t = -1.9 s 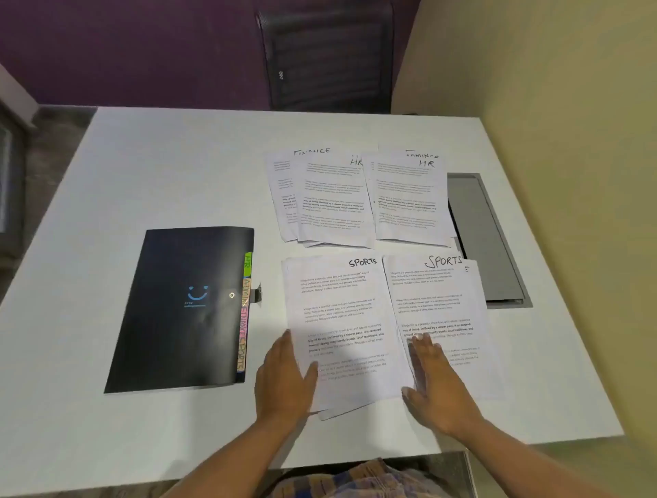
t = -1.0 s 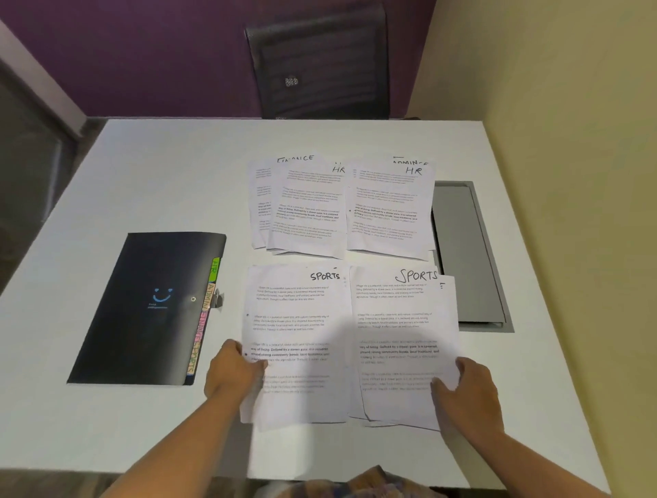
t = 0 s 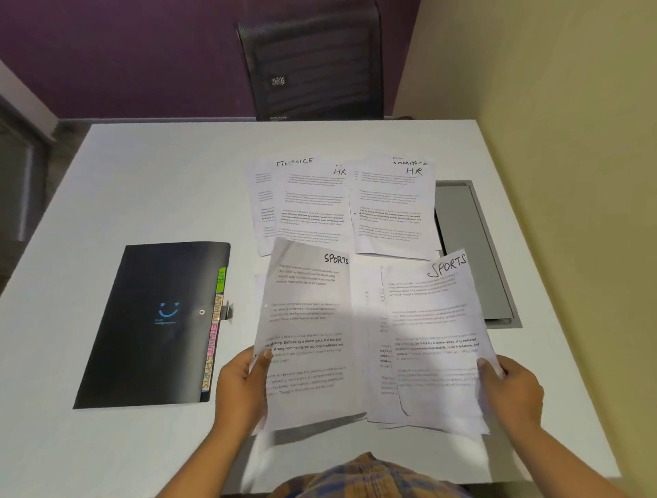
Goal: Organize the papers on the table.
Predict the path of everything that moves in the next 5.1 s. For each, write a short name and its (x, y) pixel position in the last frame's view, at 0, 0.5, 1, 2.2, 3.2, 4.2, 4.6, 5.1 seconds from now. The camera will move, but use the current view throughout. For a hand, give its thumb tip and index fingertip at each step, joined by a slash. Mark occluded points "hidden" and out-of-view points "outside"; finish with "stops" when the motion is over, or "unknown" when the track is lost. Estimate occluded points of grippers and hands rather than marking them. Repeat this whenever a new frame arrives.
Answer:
paper sheet marked SPORTS in small bold letters: (311, 334) (318, 306) (330, 267) (373, 295) hidden hidden hidden hidden
paper sheet marked SPORTS in large letters: (436, 341) (470, 301) (365, 316) (374, 320) (365, 304) (338, 253) (335, 241) (331, 244)
left hand: (266, 351)/(279, 351) (277, 325)/(290, 322) (300, 307)/(323, 312) (320, 326)/(326, 327) (311, 312)/(316, 304) (295, 256)/(308, 257) (295, 244)/(305, 245) (295, 245)/(306, 248)
right hand: (483, 361)/(481, 364) (512, 348)/(508, 340) (419, 332)/(411, 325) (409, 332)/(411, 317) (402, 323)/(399, 321) (419, 233)/(426, 236) (405, 231)/(436, 231) (405, 237)/(438, 230)

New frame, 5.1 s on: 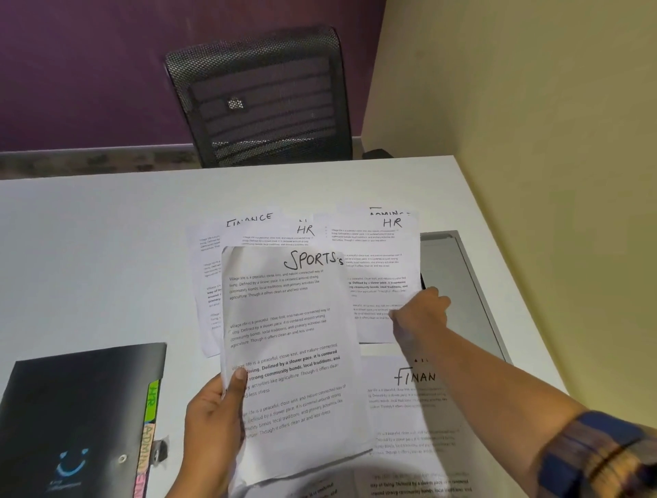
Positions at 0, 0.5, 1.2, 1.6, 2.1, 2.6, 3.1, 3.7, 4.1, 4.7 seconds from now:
paper sheet marked SPORTS in large letters: (295, 359) (312, 353) (299, 362) (304, 364) (303, 368) (299, 368) (301, 369) (302, 371) (302, 370) (301, 365)
bunch of HR and ADMIN papers: (378, 275) (378, 277) (375, 283) (390, 289) (385, 291) (379, 287) (377, 287) (388, 293) (384, 296) (381, 303)
left hand: (244, 370)/(260, 366) (262, 365)/(275, 362) (263, 381)/(272, 374) stops
right hand: (389, 313)/(427, 300) (393, 316)/(422, 309) (412, 301)/(412, 302) (422, 299)/(420, 306) (426, 301)/(433, 310) (428, 286)/(435, 294) (400, 315)/(420, 312) (426, 319)/(422, 317) (422, 322)/(422, 319) (435, 322)/(437, 320)

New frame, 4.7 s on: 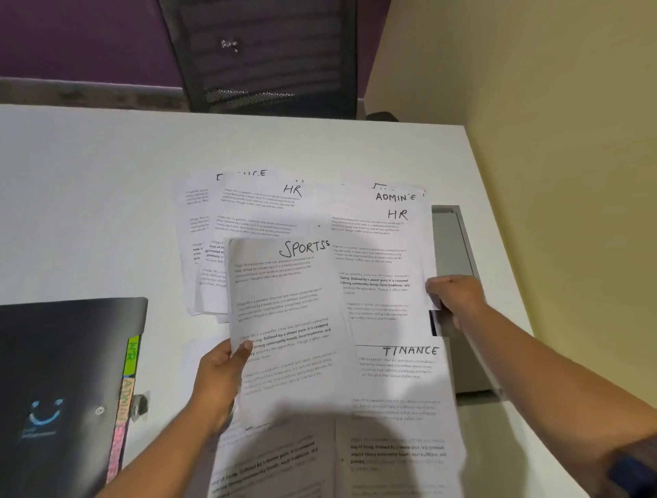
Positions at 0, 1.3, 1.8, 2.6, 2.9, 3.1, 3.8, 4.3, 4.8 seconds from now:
paper sheet marked SPORTS in small bold letters: hidden hidden (290, 354) (342, 370) hidden hidden hidden hidden hidden
paper sheet marked SPORTS in large letters: (291, 329) (256, 366) hidden hidden hidden hidden hidden hidden hidden
paper sheet marked SPORTS: hidden (383, 340) (312, 438) (335, 414) (327, 435) (312, 427) (326, 330) (351, 291) (353, 291)
bunch of HR and ADMIN papers: (378, 272) hidden (413, 245) stops
bunch of HR and FINANCE papers: (257, 221) (257, 221) (257, 221) (257, 221) (257, 221) (257, 221) (257, 221) (258, 247) (262, 246)
left hand: (249, 343)/(257, 336) (235, 383)/(247, 375) (236, 460)/(255, 423) (263, 468)/(259, 434) (261, 457)/(263, 429) (242, 437)/(242, 428) (262, 332)/(277, 330) (229, 279)/(205, 278) (250, 282)/(213, 278)
right hand: (428, 295)/(431, 294) (462, 402)/(453, 401) (398, 489)/(377, 448) (365, 442)/(376, 413) (356, 437)/(361, 417) (361, 427)/(361, 408) (362, 346)/(352, 339) (386, 300)/(384, 302) (385, 299)/(381, 302)

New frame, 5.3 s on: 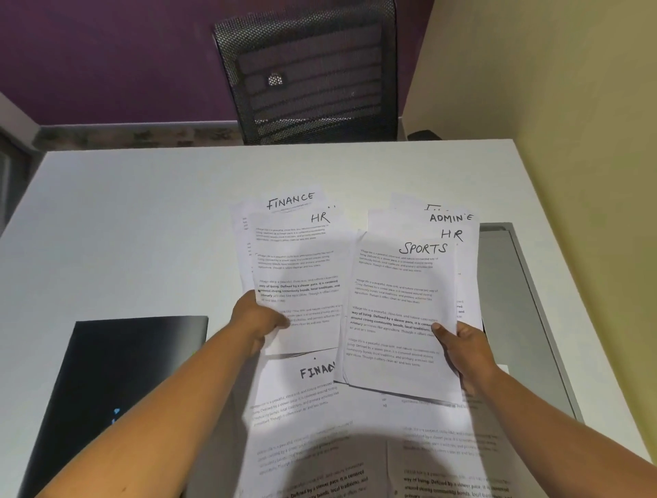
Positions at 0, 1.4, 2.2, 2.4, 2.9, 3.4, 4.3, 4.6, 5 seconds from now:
SPORTS sheet with RECEIVED stamp: hidden hidden hidden (282, 227) (282, 227) (265, 221) (283, 230) (254, 219) (184, 238)
bunch of HR and FINANCE papers: (301, 275) (302, 283) (309, 282) (320, 280) (319, 275) (315, 272) (320, 271) (316, 259) (316, 259)
left hand: (290, 324)/(286, 304) (280, 288)/(278, 281) (310, 281)/(288, 276) (325, 288)/(291, 266) (323, 284)/(295, 263) (314, 263)/(288, 269) (290, 266)/(278, 263) (223, 230)/(231, 236) (145, 263)/(162, 268)

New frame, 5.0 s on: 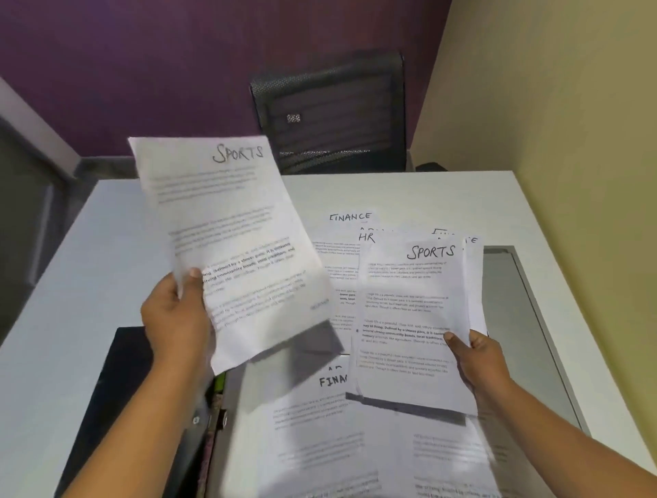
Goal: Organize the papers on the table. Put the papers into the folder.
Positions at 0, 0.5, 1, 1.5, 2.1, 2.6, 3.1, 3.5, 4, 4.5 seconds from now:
SPORTS sheet with RECEIVED stamp: (236, 246) (401, 462) outside outside outside outside outside outside outside outside
black expanding folder with smiley: (128, 406) (128, 406) (128, 406) (128, 406) (128, 406) (128, 406) (128, 406) (128, 406) (161, 415) (172, 408)
left hand: (198, 269)/(211, 274) (333, 410)/(305, 384) (328, 455)/(329, 426) (331, 451)/(315, 477) (344, 458)/(356, 451) (338, 459)/(351, 453) (342, 461)/(336, 467) (284, 469)/(281, 455) (196, 480)/(180, 472) outside/(164, 446)
right hand: (447, 333)/(442, 335) (423, 431)/(419, 416) (454, 433)/(438, 414) (454, 452)/(452, 446) (451, 470)/(451, 457) (425, 490)/(418, 476) (426, 484)/(413, 467) (414, 496)/(402, 495) (369, 486)/(361, 481) outside/(373, 491)

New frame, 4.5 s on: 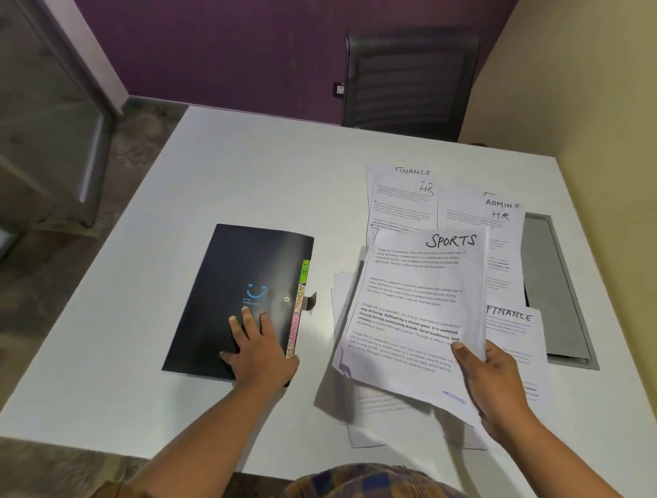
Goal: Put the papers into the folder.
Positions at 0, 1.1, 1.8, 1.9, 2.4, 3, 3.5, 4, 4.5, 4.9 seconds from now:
SPORTS sheet with RECEIVED stamp: (416, 318) (423, 326) (459, 289) (463, 287) (468, 286) (447, 250) (426, 235) (432, 233) (424, 240) (434, 243)
black expanding folder with smiley: (244, 303) (217, 282) (309, 262) (315, 263) (315, 264) (311, 257) (319, 255) (320, 250) (325, 254) (327, 247)
left hand: (299, 353)/(263, 311) (238, 323)/(247, 279) (321, 284)/(286, 261) (335, 289)/(292, 259) (311, 303)/(288, 240) (309, 311)/(310, 281) (338, 292)/(343, 280) (370, 297)/(338, 282) (373, 306)/(347, 286) (359, 294)/(359, 285)
right hand: (453, 344)/(449, 338) (463, 346)/(455, 338) (501, 316)/(491, 304) (504, 315)/(493, 302) (509, 315)/(499, 304) (496, 276)/(484, 263) (478, 239)/(473, 250) (485, 242)/(486, 266) (489, 233)/(494, 252) (489, 223)/(480, 243)

